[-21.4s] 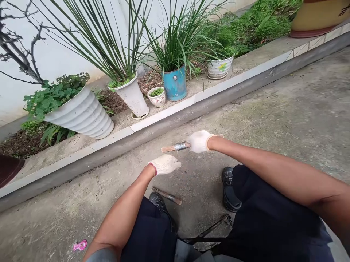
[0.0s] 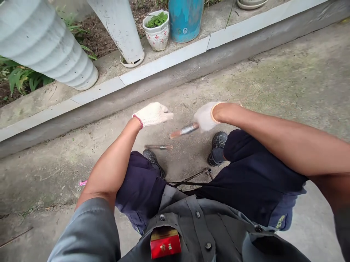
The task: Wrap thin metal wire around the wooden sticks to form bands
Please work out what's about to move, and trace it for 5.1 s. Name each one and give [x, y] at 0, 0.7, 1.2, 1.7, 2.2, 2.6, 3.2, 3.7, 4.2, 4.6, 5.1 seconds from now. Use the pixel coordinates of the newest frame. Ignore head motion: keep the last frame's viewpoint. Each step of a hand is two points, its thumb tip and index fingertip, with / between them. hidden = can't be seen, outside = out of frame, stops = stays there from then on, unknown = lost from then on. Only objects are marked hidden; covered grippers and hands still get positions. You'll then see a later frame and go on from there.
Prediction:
long wooden stick with wire band: [192, 113] [195, 124] [191, 94] [193, 122] [190, 113] [192, 110] [189, 132] [188, 97] [190, 125] [188, 95] [193, 120]
short wooden stick wire spool: [159, 147] [157, 150] [156, 151] [157, 148] [155, 151] [154, 152] [155, 149] [155, 150] [156, 151] stops
thin metal wire: [177, 124] [175, 113] [174, 106] [174, 120] [175, 116] [176, 113] [171, 126] [170, 109] [175, 123] [170, 108] [176, 120]

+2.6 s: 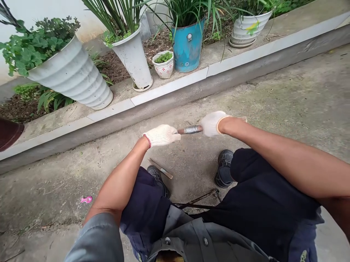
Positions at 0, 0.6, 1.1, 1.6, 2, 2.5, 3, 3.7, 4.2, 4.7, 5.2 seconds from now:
long wooden stick with wire band: [197, 129] [195, 150] [192, 118] [196, 143] [193, 116] [198, 138] [193, 113] [195, 135] [196, 149] [195, 117] [195, 129]
thin metal wire: [182, 132] [177, 143] [176, 128] [181, 141] [176, 127] [182, 138] [177, 124] [180, 125] [179, 142] [177, 127] [182, 132]
left hand: [180, 137]/[172, 143] [174, 135]/[167, 139] [177, 139]/[171, 144] [179, 137]/[170, 142] [177, 140]/[172, 145] [179, 137]/[169, 142] [176, 138]/[170, 143] [182, 138]/[173, 144] [174, 131]/[166, 137] [175, 138]/[168, 142] [181, 138]/[171, 143]
right hand: [206, 135]/[207, 133] [204, 156]/[208, 152] [192, 128]/[201, 126] [205, 149]/[206, 145] [192, 127]/[201, 127] [208, 144]/[209, 141] [192, 124]/[200, 123] unknown

